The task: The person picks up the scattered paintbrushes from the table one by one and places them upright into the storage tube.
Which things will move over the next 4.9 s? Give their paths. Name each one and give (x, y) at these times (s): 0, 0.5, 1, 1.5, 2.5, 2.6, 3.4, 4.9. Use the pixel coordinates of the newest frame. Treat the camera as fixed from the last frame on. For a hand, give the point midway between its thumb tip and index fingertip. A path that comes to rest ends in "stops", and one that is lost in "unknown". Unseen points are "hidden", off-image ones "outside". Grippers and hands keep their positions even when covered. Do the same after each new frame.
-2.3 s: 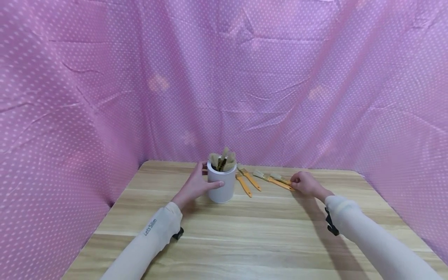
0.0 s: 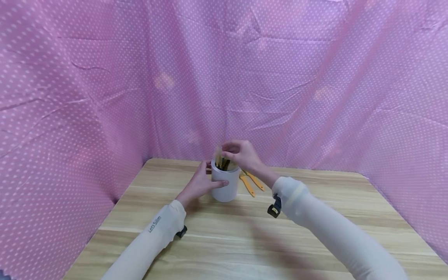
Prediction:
orange-handled paintbrush: (276, 180) (276, 180) (276, 180) (274, 180) (268, 171) (267, 167) (247, 135) (237, 128)
right hand: (219, 151) (241, 145) (266, 164) (273, 179) (266, 173) (264, 169) (243, 139) (233, 131)

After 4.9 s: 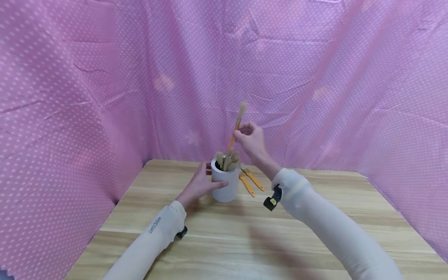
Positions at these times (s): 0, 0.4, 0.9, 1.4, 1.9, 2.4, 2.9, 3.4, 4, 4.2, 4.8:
orange-handled paintbrush: (237, 128) (236, 137) (237, 155) stops
orange-handled paintbrush: (253, 177) (253, 177) (253, 177) (253, 177) (252, 177) (252, 176) (254, 153) (246, 123) (216, 137) (216, 142) (219, 157)
right hand: (232, 132) (233, 141) (240, 142) (252, 175) (250, 183) (253, 180) (251, 159) (241, 134) (214, 147) (214, 149) (220, 141)

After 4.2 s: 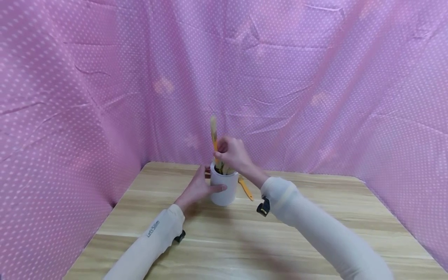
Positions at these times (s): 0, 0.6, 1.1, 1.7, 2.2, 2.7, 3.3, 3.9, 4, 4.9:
orange-handled paintbrush: (216, 144) (218, 159) (219, 159) (219, 159) (219, 159) (219, 159) (219, 159) hidden hidden hidden
orange-handled paintbrush: (245, 187) (245, 187) (245, 187) (244, 186) (244, 181) (247, 177) (246, 146) (224, 145) (222, 147) hidden
right hand: (213, 151) (219, 144) (252, 146) (242, 179) (242, 186) (244, 177) (242, 153) (221, 150) (220, 151) (188, 158)

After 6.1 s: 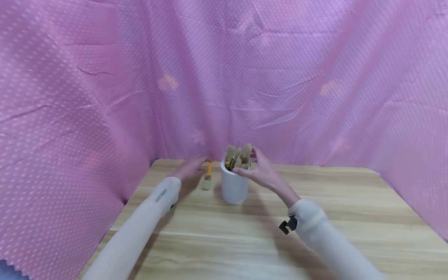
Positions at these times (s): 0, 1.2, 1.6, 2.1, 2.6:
orange-handled paintbrush: (208, 174) hidden (207, 147) (231, 150) (233, 158)
right hand: (238, 157) (237, 167) stops

